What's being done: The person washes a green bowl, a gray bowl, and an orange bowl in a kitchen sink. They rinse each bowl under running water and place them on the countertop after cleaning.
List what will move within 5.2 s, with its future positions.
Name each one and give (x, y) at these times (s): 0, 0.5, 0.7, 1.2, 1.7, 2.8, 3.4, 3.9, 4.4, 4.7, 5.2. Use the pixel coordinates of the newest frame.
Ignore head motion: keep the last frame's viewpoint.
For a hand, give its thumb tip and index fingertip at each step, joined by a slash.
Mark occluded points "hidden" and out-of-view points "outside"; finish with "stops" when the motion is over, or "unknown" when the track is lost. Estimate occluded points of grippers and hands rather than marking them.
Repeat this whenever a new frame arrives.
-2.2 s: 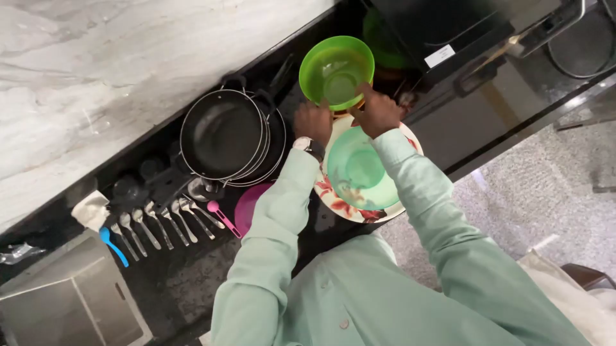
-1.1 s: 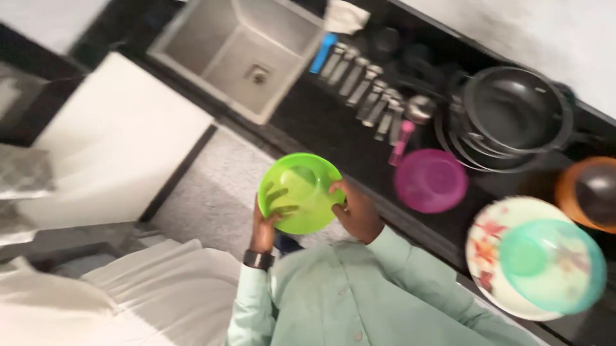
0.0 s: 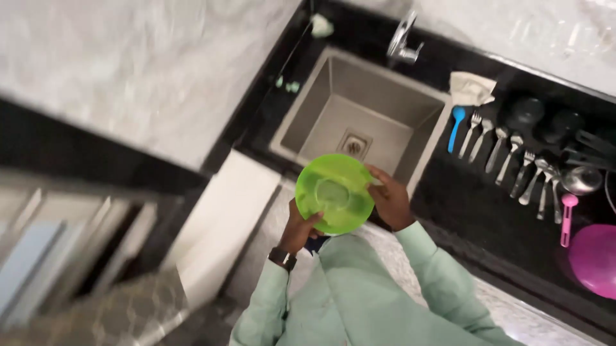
green plastic bowl: (335, 193) (368, 111) (385, 86) (385, 80) (392, 83) (391, 86) (413, 75) (381, 90) (357, 103) (349, 110) (346, 114)
small pale green soap piece: (294, 87) (294, 87) (294, 87) (294, 87) (294, 87) (294, 87) (294, 87) (294, 87) (294, 87) (294, 87) (311, 79)
chrome faucet handle: (413, 54) (413, 54) (413, 54) (441, 29) (444, 23) (450, 36) (450, 36) (445, 21) (429, 0) stops
left hand: (323, 209)/(314, 193) (342, 126)/(341, 107) (357, 104)/(346, 88) (362, 92)/(357, 82) (369, 96)/(365, 84) (352, 79)/(366, 93) (383, 70)/(390, 83) (363, 108)/(363, 96) (344, 130)/(349, 121) (336, 138)/(345, 140) (334, 141)/(344, 141)
right hand: (369, 187)/(368, 165) (414, 96)/(421, 87) (446, 36)/(462, 28) (447, 39)/(451, 19) (433, 43)/(445, 20) (378, 111)/(378, 96) (441, 94)/(438, 82) (424, 54)/(450, 31) (386, 68)/(392, 59) (307, 75)/(311, 66) (309, 79)/(315, 74)

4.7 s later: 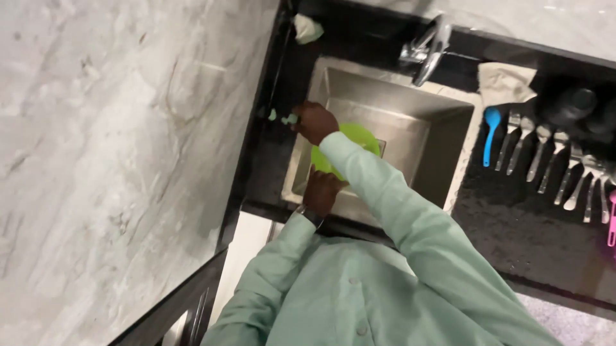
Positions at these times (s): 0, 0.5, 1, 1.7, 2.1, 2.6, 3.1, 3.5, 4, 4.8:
green plastic bowl: (345, 151) (342, 157) (353, 154) (354, 157) (353, 158) (350, 160) (345, 156) (346, 155) (350, 150) (376, 155)
small pale green soap piece: (293, 118) (291, 116) (290, 115) (294, 116) (297, 114) (310, 104) (317, 95) (323, 88) hidden hidden
right hand: (292, 128)/(293, 112) (293, 125)/(298, 116) (293, 124)/(292, 110) (293, 124)/(295, 112) (295, 123)/(296, 108) (305, 111)/(310, 102) (310, 100)/(312, 94) (313, 93)/(322, 82) (348, 129)/(349, 127) (370, 202)/(368, 180)

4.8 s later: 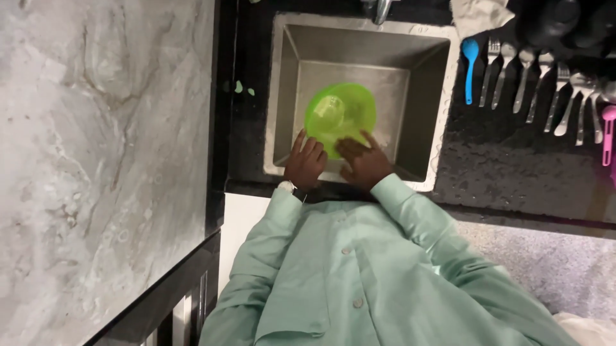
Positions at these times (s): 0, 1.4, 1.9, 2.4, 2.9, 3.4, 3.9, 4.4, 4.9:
green plastic bowl: (340, 119) (335, 131) (333, 136) (328, 127) (325, 119) (332, 114) (349, 104) (339, 109) (351, 130)
left hand: (320, 165)/(319, 161) (314, 137)/(306, 103) (319, 138)/(308, 105) (307, 134)/(299, 105) (297, 127)/(288, 111) (313, 141)/(321, 131) (330, 141)/(334, 147) (325, 150)/(328, 153) (328, 153)/(334, 139)
right hand: (345, 167)/(338, 146) (345, 167)/(329, 151) (343, 180)/(326, 152) (339, 176)/(315, 160) (333, 170)/(317, 156) (369, 111)/(369, 98) (332, 149)/(339, 111) (323, 155)/(331, 113) (383, 97)/(358, 78)

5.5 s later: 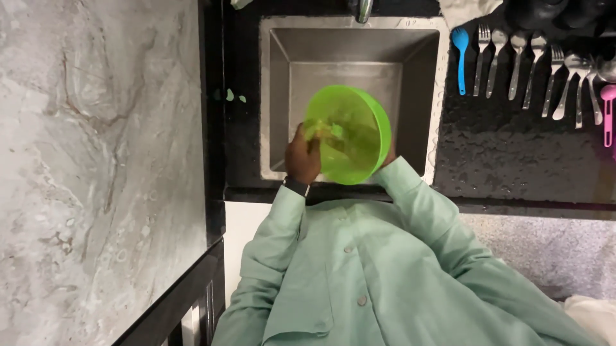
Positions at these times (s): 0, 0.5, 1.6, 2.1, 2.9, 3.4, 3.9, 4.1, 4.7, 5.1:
green plastic bowl: (346, 134) (330, 127) (327, 111) (326, 141) (322, 122) (317, 129) (326, 127) (333, 135) (342, 138) (333, 136)
left hand: (322, 133)/(313, 118) (299, 143)/(287, 119) (323, 136)/(290, 112) (306, 146)/(304, 110) (301, 142)/(284, 108) (290, 131)/(280, 118) (304, 131)/(294, 121) (309, 131)/(300, 116) (317, 140)/(309, 119) (309, 131)/(300, 118)
right hand: (371, 118)/(347, 113) (380, 115)/(376, 107) (318, 155)/(313, 145) (347, 137)/(329, 119) (321, 172)/(313, 151) (340, 179)/(315, 157) (338, 185)/(315, 166) (351, 151)/(343, 133) (355, 146)/(352, 144) (341, 172)/(343, 166)

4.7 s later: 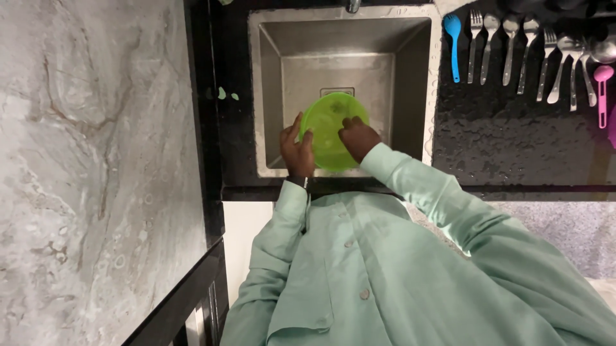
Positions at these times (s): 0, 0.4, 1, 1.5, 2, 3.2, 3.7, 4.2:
green plastic bowl: (334, 131) (325, 129) (327, 130) (325, 128) (319, 121) (336, 81) (336, 77) (336, 75)
left hand: (308, 134)/(299, 114) (299, 125)/(290, 112) (305, 124)/(296, 118) (301, 126)/(292, 117) (287, 126)/(290, 119) (297, 91)/(303, 85) (298, 86)/(302, 80) (297, 84)/(303, 78)
right hand: (348, 138)/(344, 136) (335, 165)/(336, 159) (323, 185)/(317, 162) (327, 165)/(328, 157) (316, 139)/(306, 136) outside outside unknown

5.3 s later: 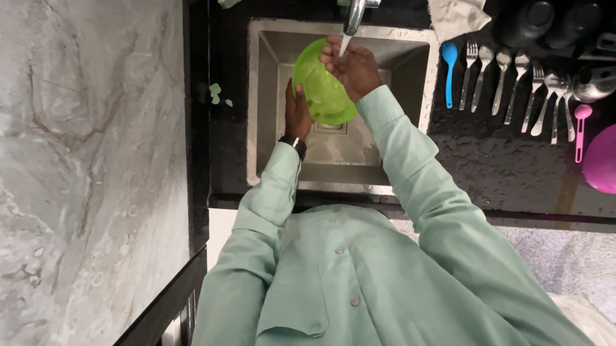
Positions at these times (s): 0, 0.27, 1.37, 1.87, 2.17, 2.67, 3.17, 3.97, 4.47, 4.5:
green plastic bowl: (328, 82) (329, 82) (321, 99) (326, 93) (344, 83) (355, 71) (334, 69) (333, 77) (328, 71) (327, 72)
left hand: (298, 87)/(297, 75) (298, 88)/(298, 76) (292, 106)/(289, 96) (294, 92)/(297, 88) (340, 88)/(331, 70) (352, 69)/(342, 48) (303, 54)/(316, 55) (327, 71)/(335, 70) (304, 60)/(312, 78) (299, 58)/(310, 76)
right hand: (337, 56)/(329, 43) (340, 54)/(332, 57) (343, 109)/(341, 92) (329, 132)/(327, 125) (360, 71)/(352, 80) (405, 60)/(373, 52) (376, 38)/(363, 51) (329, 68)/(328, 48) (355, 39)/(338, 37) (357, 39)/(339, 38)

